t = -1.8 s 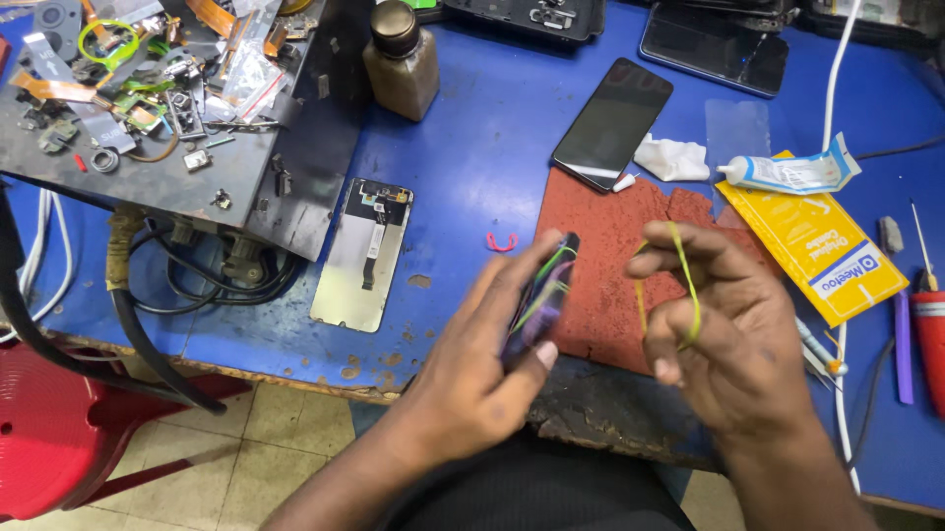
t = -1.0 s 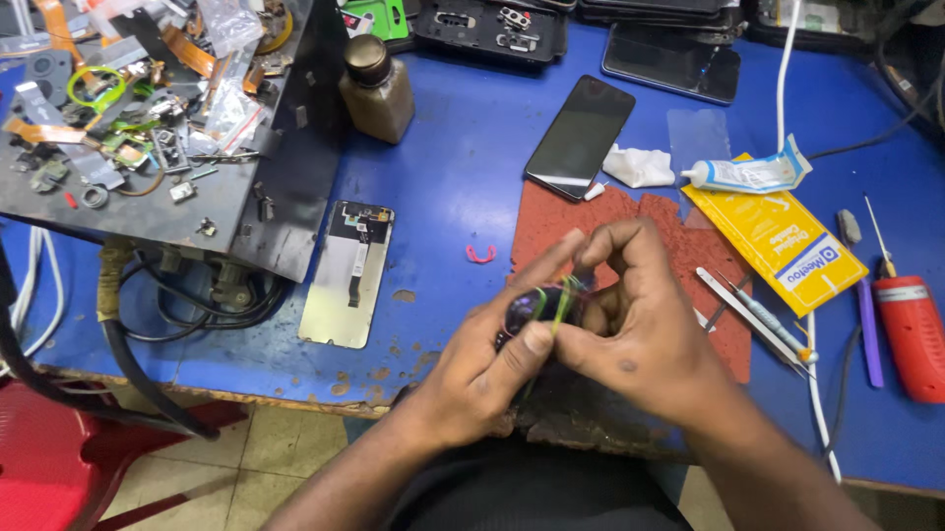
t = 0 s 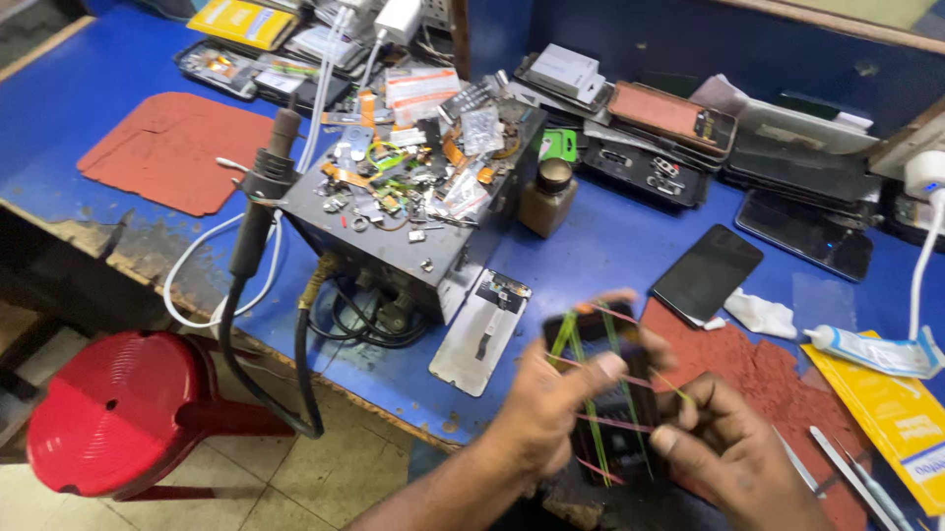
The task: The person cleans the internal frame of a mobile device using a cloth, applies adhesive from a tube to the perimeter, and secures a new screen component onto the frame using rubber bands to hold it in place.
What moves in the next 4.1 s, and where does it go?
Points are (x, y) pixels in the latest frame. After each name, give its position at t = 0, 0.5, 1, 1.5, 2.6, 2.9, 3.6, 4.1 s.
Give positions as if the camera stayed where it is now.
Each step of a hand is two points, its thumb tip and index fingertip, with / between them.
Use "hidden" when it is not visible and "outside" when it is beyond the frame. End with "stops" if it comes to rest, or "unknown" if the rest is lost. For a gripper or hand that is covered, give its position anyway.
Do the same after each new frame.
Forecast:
blue smartphone with new screen: (605, 391) (623, 355) (621, 398) (594, 385) (610, 377) (647, 397) (649, 426) (646, 427)
yellow-green rubber band: (664, 386) (617, 349) (662, 387) (712, 411) hidden hidden hidden hidden
left hand: (617, 359)/(624, 296) (657, 360)/(615, 286) (641, 397)/(655, 332) (611, 372)/(626, 326) (650, 389)/(605, 305) (684, 443)/(609, 304) (654, 384)/(640, 339) (640, 365)/(645, 319)
right hand: (674, 448)/(692, 435) (632, 439)/(657, 446) (681, 422)/(702, 419) (799, 414)/(793, 424) (627, 494)/(682, 414) (644, 492)/(668, 404) (644, 499)/(650, 430) (678, 485)/(634, 407)

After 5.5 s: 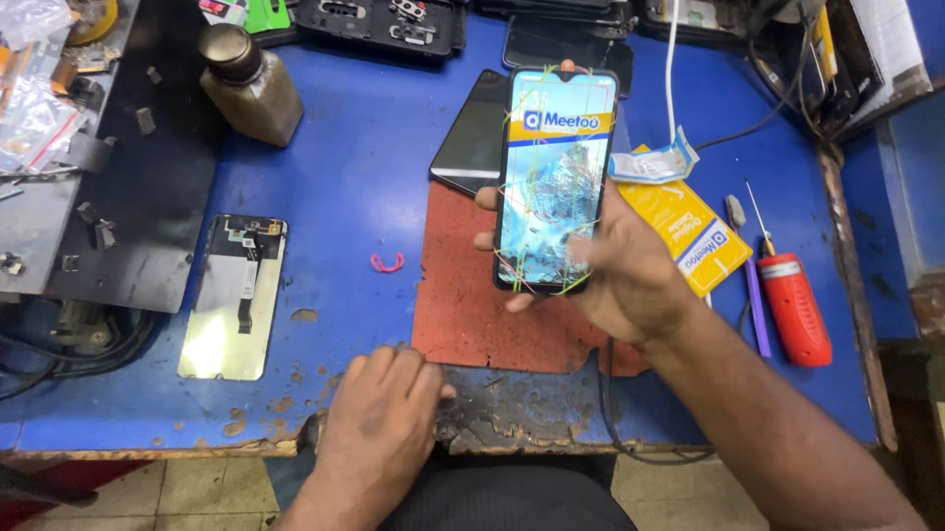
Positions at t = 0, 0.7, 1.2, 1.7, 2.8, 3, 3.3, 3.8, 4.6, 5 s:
blue smartphone with new screen: (554, 180) (567, 185) (490, 224) (495, 310) (486, 317) stops
blue and white glue tube: (644, 165) (644, 165) (644, 165) (681, 134) (601, 210) (597, 218) (588, 221) stops
small white glue cap: (506, 187) (506, 187) (506, 187) (506, 187) (530, 188) (518, 190) (525, 196) stops
left hand: (438, 395)/(432, 394) (412, 132)/(431, 129) (432, 141)/(466, 157) (527, 217)/(510, 221) (526, 193)/(527, 173) (528, 202)/(534, 176) (528, 204)/(544, 182) stops
right hand: (575, 237)/(535, 149) (632, 177)/(541, 174) (542, 249)/(495, 207) (622, 187)/(614, 135) (556, 224)/(610, 181) (554, 234)/(605, 191) (553, 239)/(604, 196) (551, 242)/(602, 202) stops

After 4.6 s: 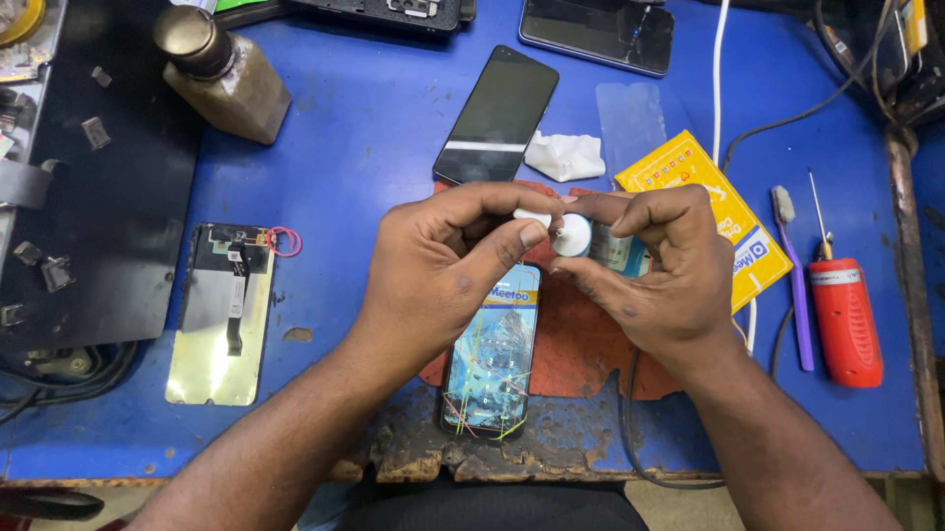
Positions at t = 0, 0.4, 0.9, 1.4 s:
small white glue cap: (532, 218) (531, 219) (537, 225) (643, 179)
left hand: (535, 229)/(556, 204) (535, 232)/(553, 207) (538, 236)/(538, 213) (610, 317)/(589, 169)
right hand: (564, 261)/(629, 222) (564, 261)/(627, 223) (552, 260)/(619, 232) (621, 259)/(659, 221)

